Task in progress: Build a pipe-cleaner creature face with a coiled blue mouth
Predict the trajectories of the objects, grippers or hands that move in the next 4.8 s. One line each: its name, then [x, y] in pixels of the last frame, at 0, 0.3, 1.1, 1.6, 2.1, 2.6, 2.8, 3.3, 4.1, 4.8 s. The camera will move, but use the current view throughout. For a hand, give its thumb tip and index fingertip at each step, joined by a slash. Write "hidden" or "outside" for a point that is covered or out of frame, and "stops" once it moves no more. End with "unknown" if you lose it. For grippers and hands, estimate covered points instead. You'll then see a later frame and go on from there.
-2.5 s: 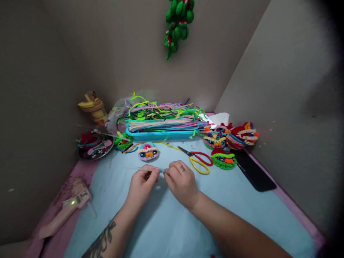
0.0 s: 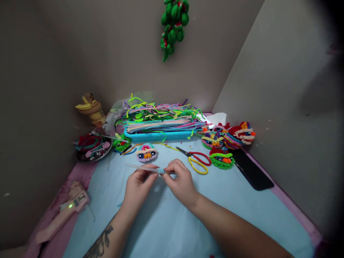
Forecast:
left hand: [157, 173]/[157, 169] [155, 173]/[158, 173] [155, 170]/[155, 170] [157, 173]/[158, 168] [157, 172]/[158, 171] [158, 171]/[158, 172] [155, 170]/[156, 169] [156, 172]/[155, 163] [159, 173]/[159, 175] [156, 171]/[156, 170]
right hand: [166, 172]/[166, 175] [165, 173]/[165, 175] [162, 174]/[161, 168] [164, 171]/[161, 172] [165, 169]/[164, 170] [166, 173]/[165, 174] [162, 175]/[161, 168] [166, 169]/[163, 171] [167, 171]/[165, 171] [164, 173]/[160, 164]

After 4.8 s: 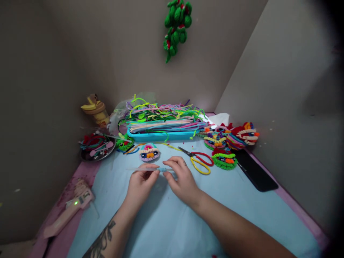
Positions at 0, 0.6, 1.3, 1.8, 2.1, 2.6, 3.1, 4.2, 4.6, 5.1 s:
right hand: [167, 172]/[163, 163] [169, 168]/[166, 169] [170, 171]/[170, 173] [166, 173]/[163, 165] [169, 170]/[164, 172] [170, 168]/[168, 168] [169, 171]/[168, 170] [167, 171]/[164, 173] [167, 172]/[165, 174] [169, 168]/[168, 169]

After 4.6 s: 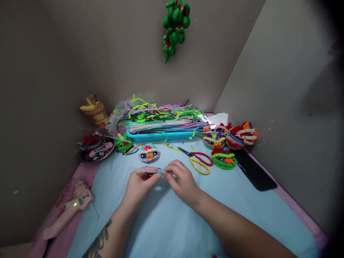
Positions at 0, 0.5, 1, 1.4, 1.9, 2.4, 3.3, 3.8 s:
left hand: [162, 175]/[160, 172] [160, 172]/[158, 171] [157, 168]/[157, 170] [156, 169]/[157, 167] [158, 171]/[159, 170] [160, 171]/[160, 172] [157, 169]/[158, 170] [159, 172]/[158, 167]
right hand: [166, 173]/[164, 174] [168, 168]/[167, 170] [166, 171]/[165, 173] [167, 172]/[161, 170] [169, 168]/[166, 168] [170, 170]/[169, 171] [171, 167]/[167, 168] [168, 170]/[165, 172]

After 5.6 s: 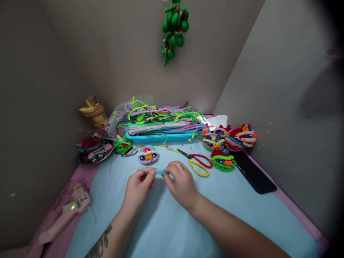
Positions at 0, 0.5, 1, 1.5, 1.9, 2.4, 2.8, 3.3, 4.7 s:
left hand: [156, 171]/[156, 172] [157, 173]/[158, 173] [156, 169]/[157, 175] [155, 169]/[156, 169] [155, 170]/[154, 165] [156, 170]/[155, 184] [155, 170]/[155, 178] [156, 168]/[157, 171] [152, 169]/[141, 162]

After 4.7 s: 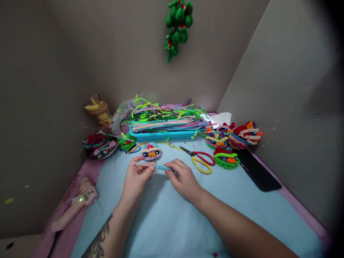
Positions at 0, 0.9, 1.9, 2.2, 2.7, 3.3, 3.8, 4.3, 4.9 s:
thin translucent stick: [160, 168] [159, 170] [159, 170] [160, 170] [162, 172] [160, 169] [164, 178] [162, 175] [163, 171]
left hand: [155, 165]/[144, 158] [157, 169]/[150, 155] [154, 166]/[142, 159] [157, 168]/[146, 159] [161, 169]/[150, 162] [157, 166]/[146, 160] [159, 171]/[161, 163] [160, 171]/[157, 168] [157, 167]/[154, 164]
right hand: [167, 170]/[163, 169] [166, 173]/[161, 177] [166, 172]/[162, 173] [164, 175]/[160, 171] [163, 172]/[160, 173] [161, 174]/[160, 163] [164, 172]/[162, 181] [158, 178]/[163, 183] [161, 174]/[160, 170]

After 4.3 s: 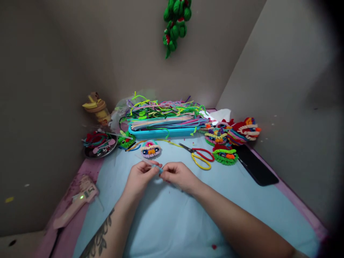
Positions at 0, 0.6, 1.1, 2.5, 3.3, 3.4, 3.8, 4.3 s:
light blue pipe cleaner: [160, 170] [162, 166] [157, 166] [160, 167] [145, 159] [143, 159] [107, 154] [125, 169]
thin translucent stick: [162, 171] [163, 167] [159, 167] [160, 168] [152, 163] [148, 161] [156, 166] [157, 178]
left hand: [159, 167]/[157, 165] [157, 163]/[154, 161] [160, 167]/[162, 165] [158, 163]/[160, 162] [155, 161]/[152, 154] [152, 160]/[149, 154] [118, 151]/[114, 148] [117, 153]/[123, 152]
right hand: [158, 175]/[163, 180] [161, 170]/[160, 167] [162, 169]/[165, 178] [161, 173]/[165, 176] [162, 171]/[160, 169] [161, 172]/[160, 171] [172, 165]/[170, 168] [173, 164]/[171, 165]

